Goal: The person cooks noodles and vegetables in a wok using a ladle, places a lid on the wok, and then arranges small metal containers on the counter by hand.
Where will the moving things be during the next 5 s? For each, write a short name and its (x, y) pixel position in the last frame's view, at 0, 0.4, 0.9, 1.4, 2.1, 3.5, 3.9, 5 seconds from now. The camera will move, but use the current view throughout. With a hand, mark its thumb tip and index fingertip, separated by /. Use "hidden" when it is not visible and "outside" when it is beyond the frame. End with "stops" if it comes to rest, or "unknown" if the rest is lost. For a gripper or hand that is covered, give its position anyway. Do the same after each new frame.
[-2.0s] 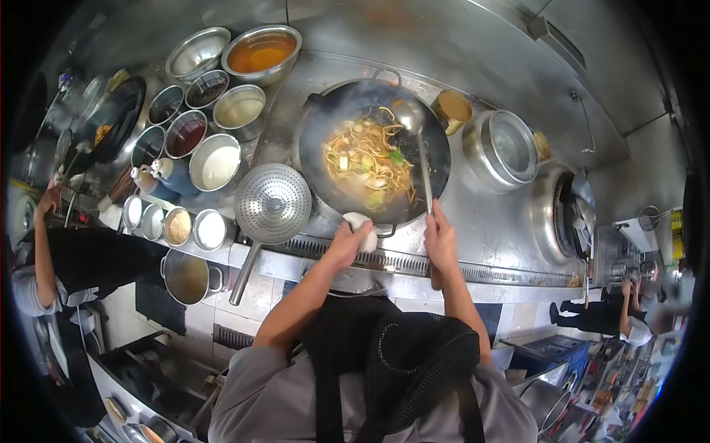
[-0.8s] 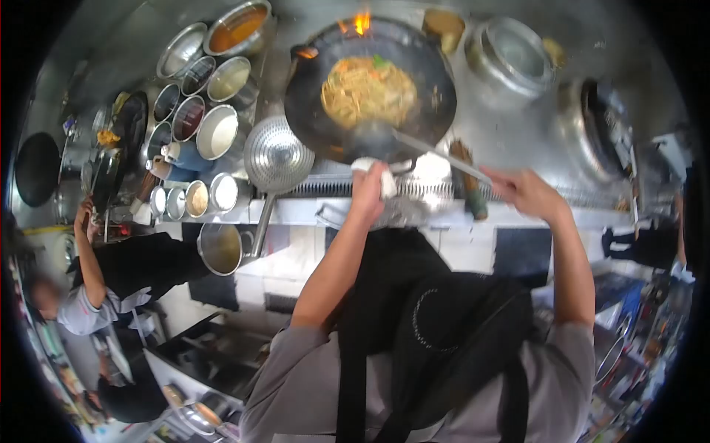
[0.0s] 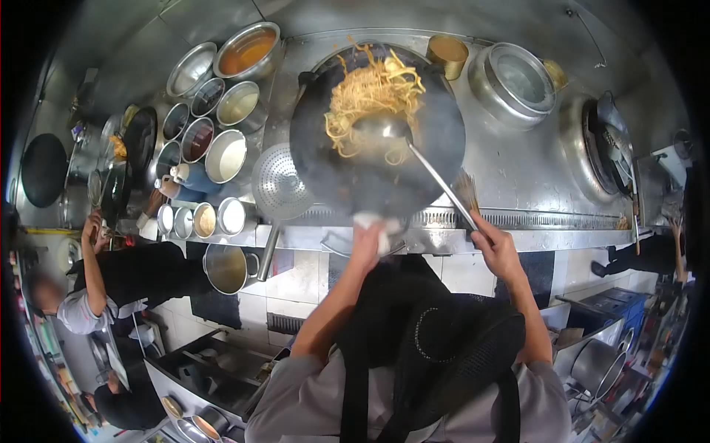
black wok: (377, 131) (370, 110) (367, 127) (369, 135) (379, 147) (379, 142) (375, 112) (368, 111)
long metal ladle with wooden handle: (433, 175) (448, 170) (435, 151) (425, 179) (446, 176) (441, 170) (457, 140) (440, 150)
white cloth: (376, 230) (373, 185) (366, 211) (367, 227) (374, 248) (379, 218) (372, 185) (366, 186)
left hand: (381, 220)/(376, 211) (380, 181)/(379, 174) (372, 204)/(367, 197) (374, 222)/(368, 209) (384, 230)/(380, 225) (387, 212)/(382, 207) (378, 178)/(372, 172) (367, 178)/(368, 173)
right hand: (475, 234)/(475, 211) (479, 237)/(481, 215) (481, 201)/(474, 178) (472, 210)/(461, 186) (488, 208)/(479, 183) (482, 219)/(480, 196) (497, 200)/(497, 178) (508, 179)/(489, 162)

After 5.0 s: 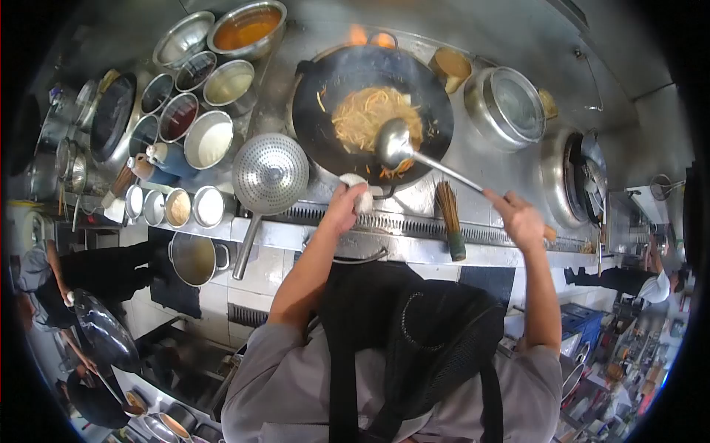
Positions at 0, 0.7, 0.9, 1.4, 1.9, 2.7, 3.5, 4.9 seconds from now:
black wok: (373, 115) (369, 115) (369, 114) (365, 113) (369, 113) (377, 140) (380, 131) (379, 147)
long metal ladle with wooden handle: (444, 169) (438, 139) (414, 146) (409, 126) (427, 163) (423, 189) (448, 179) (445, 202)
white cloth: (359, 192) (360, 192) (360, 191) (358, 190) (359, 191) (369, 230) (366, 213) (364, 247)
left hand: (363, 184)/(362, 179) (366, 184)/(364, 179) (367, 184)/(365, 180) (364, 182)/(363, 179) (366, 183)/(363, 180) (377, 224)/(374, 219) (373, 209)/(368, 203) (373, 228)/(367, 214)
right hand: (503, 207)/(490, 190) (445, 185)/(451, 167) (415, 175)/(422, 157) (413, 149)/(419, 137) (472, 203)/(464, 183) (460, 229)/(456, 209) (481, 257)/(484, 231) (492, 244)/(480, 223)

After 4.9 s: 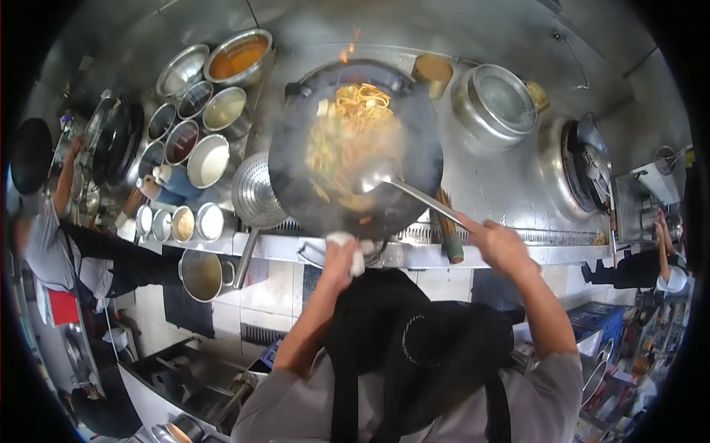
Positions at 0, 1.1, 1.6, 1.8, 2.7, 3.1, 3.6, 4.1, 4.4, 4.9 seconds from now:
black wok: (356, 153) (367, 156) (364, 149) (365, 142) (363, 160) (361, 131) (353, 123) (353, 137) (357, 142) (360, 148)
long metal ladle with wooden handle: (422, 197) (419, 166) (408, 201) (419, 180) (411, 193) (416, 172) (400, 172) (385, 176) (409, 169) (417, 192)
white cloth: (349, 250) (358, 237) (357, 240) (358, 229) (358, 230) (350, 207) (349, 197) (343, 215) (345, 228) (349, 246)
left hand: (357, 231)/(351, 218) (365, 233)/(361, 226) (361, 231)/(361, 223) (366, 230)/(364, 225) (367, 220)/(364, 215) (358, 206)/(353, 199) (356, 189)/(351, 186) (350, 210)/(347, 201) (352, 224)/(346, 213) (355, 232)/(353, 225)
right hand: (477, 235)/(461, 215) (456, 207)/(444, 182) (452, 238)/(440, 216) (454, 226)/(448, 204) (465, 224)/(453, 202) (457, 243)/(456, 216) (429, 226)/(430, 204) (423, 220)/(416, 197) (448, 217)/(442, 192) (455, 225)/(446, 200)

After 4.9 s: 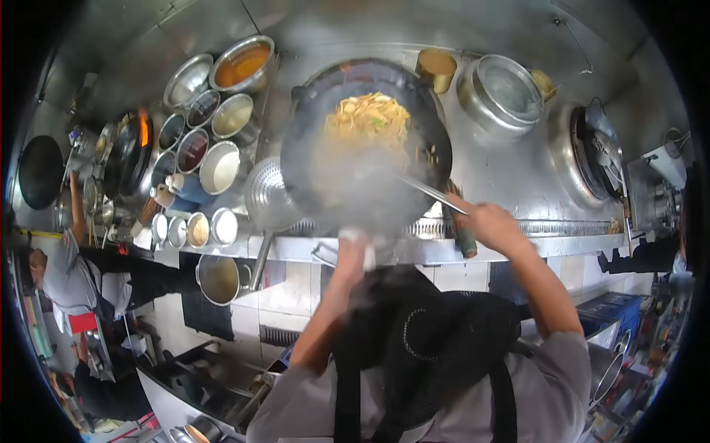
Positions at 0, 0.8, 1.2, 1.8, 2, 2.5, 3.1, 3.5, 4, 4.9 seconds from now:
black wok: (366, 147) (370, 151) (374, 144) (370, 155) (370, 155) (371, 151) (361, 123) (359, 135) (364, 149) (372, 156)
long metal ladle with wooden handle: (425, 188) (432, 172) (421, 165) (422, 197) (424, 190) (416, 171) (441, 193) (416, 179) (423, 173) (433, 179)
white cloth: (361, 245) (364, 243) (368, 228) (372, 255) (367, 220) (368, 236) (362, 198) (357, 212) (360, 228) (366, 246)
left hand: (365, 230)/(364, 224) (372, 239)/(362, 222) (374, 222)/(373, 218) (379, 245)/(373, 235) (374, 215)/(371, 210) (373, 226)/(370, 224) (369, 189)/(364, 184) (363, 204)/(359, 198) (366, 222)/(363, 217) (369, 225)/(365, 222)
right hand: (464, 219)/(454, 194) (467, 212)/(457, 190) (460, 212)/(452, 191) (472, 223)/(462, 205) (479, 219)/(464, 200) (458, 207)/(450, 186) (469, 246)/(469, 226) (451, 209)/(442, 184) (462, 210)/(451, 188) (471, 203)/(459, 180)

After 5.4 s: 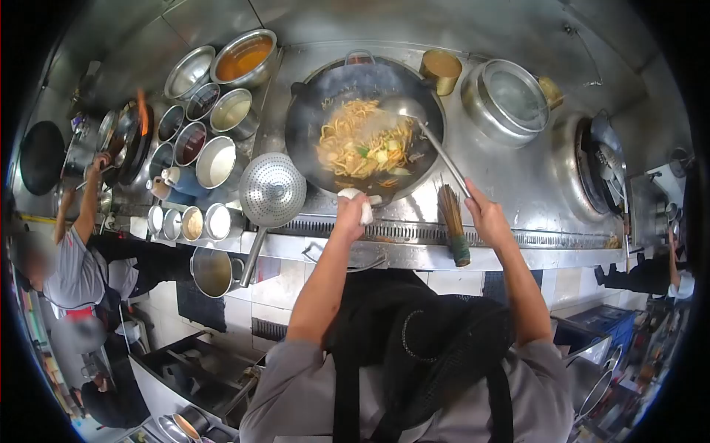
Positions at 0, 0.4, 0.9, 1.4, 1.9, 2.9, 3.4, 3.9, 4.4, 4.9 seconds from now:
black wok: (364, 132) (369, 126) (382, 131) (393, 153) (393, 152) (398, 152) (406, 154) stops
long metal ladle with wooden handle: (442, 153) (487, 193) (484, 232) stops
left hand: (367, 198)/(363, 193) (368, 194)/(367, 189) (364, 190)/(369, 191) (360, 190)/(368, 189) (359, 189)/(367, 188) (361, 189)/(370, 189) (356, 181)/(372, 182) stops
right hand: (469, 202)/(469, 181) (488, 242)/(496, 226) (443, 278)/(444, 279) (438, 268)/(432, 264) stops

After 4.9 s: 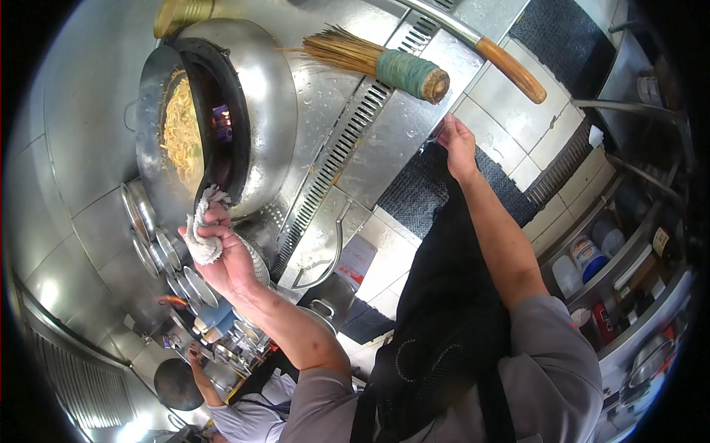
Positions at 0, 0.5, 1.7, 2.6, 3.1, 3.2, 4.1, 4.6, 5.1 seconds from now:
black wok: (174, 133) (175, 133) hidden (176, 132) (175, 132) (175, 132) (168, 146) (158, 159) (158, 177)
long metal ladle with wooden handle: (442, 19) (442, 19) (442, 19) (442, 19) (442, 19) (442, 19) (442, 19) outside (227, 156)
white cloth: (203, 229) (204, 230) hidden (205, 229) (205, 229) (205, 229) (239, 220) stops
right hand: (448, 115)/(435, 115) (448, 115)/(434, 115) (447, 117)/(435, 116) (448, 117)/(436, 116) (448, 116)/(438, 113) (448, 116)/(438, 113) (468, 126)/(460, 85) (439, 18)/outside (243, 210)/(216, 179)

